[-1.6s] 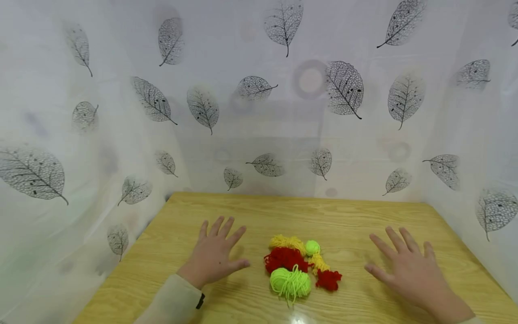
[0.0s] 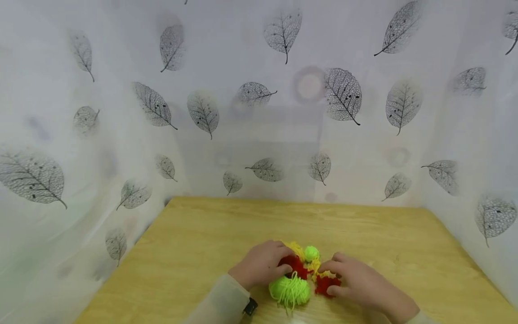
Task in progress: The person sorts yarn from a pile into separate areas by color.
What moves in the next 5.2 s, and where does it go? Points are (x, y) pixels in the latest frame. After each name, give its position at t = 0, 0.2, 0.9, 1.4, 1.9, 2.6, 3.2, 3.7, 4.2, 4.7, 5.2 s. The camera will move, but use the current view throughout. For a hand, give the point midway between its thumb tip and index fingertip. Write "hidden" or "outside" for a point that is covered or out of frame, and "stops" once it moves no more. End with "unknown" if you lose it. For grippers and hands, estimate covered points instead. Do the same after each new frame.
small red yarn bundle: (328, 285) (327, 287) (327, 294) (330, 295) (347, 271) (371, 258) (384, 258) stops
large red yarn bundle: (291, 266) (292, 266) (291, 268) (291, 269) (291, 270) (291, 269) (291, 270) (291, 270) (287, 266) (311, 240) (350, 226)
left hand: (294, 265) (294, 267) (291, 269) (293, 272) (293, 272) (293, 272) (292, 272) (292, 272) (287, 263) (310, 236) (349, 225)
right hand: (321, 283) (319, 288) (320, 300) (323, 300) (338, 276) (366, 261) (380, 260) (379, 258) (378, 255) stops

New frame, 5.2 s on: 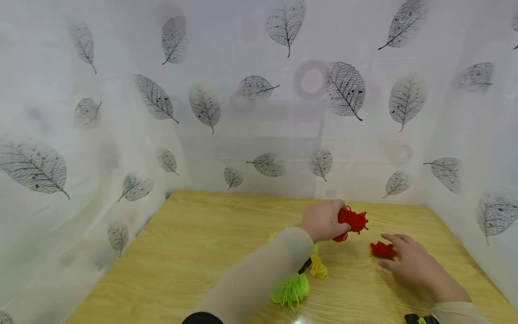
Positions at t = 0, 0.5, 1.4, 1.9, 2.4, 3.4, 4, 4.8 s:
large red yarn bundle: (350, 221) (370, 239) (369, 246) (360, 234) stops
small yellow yarn bundle: (318, 266) (318, 266) (318, 266) (318, 266) (318, 266) (318, 266) (319, 270) (325, 247)
large yellow yarn bundle: (274, 236) (274, 236) (274, 236) (274, 236) (274, 236) (285, 243) stops
left hand: (348, 221) (365, 235) (363, 243) (354, 249) (325, 257) (287, 244) stops
right hand: (379, 249) (382, 248) (379, 247) (367, 246) (348, 251) (313, 269) (314, 275) (324, 250)

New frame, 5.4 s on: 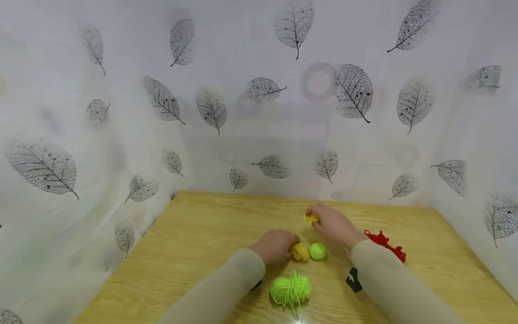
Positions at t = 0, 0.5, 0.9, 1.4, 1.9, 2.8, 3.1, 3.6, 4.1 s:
large yellow yarn bundle: (299, 252) (299, 252) (296, 253) (296, 253) (293, 243) (297, 219) (296, 219) (289, 219) (289, 219)
left hand: (295, 250) (295, 250) (294, 251) (294, 251) (292, 243) (293, 216) (291, 218) (289, 226) (297, 258)
right hand: (310, 221) (306, 214) (306, 217) (305, 215) (306, 212) (312, 216) (310, 215) (312, 219) (314, 237)

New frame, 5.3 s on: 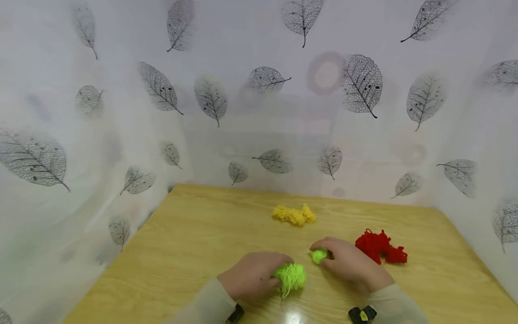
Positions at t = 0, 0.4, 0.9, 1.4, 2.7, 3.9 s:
large neon green yarn skein: (290, 276) (247, 246) (220, 230) (218, 230) (216, 234) (216, 234)
small neon green yarn ball: (319, 256) (319, 255) (319, 255) (319, 255) (258, 233) (235, 237)
left hand: (287, 274) (245, 245) (216, 230) (214, 230) (210, 232) (205, 232)
right hand: (315, 256) (315, 255) (315, 256) (316, 255) (255, 233) (242, 228)

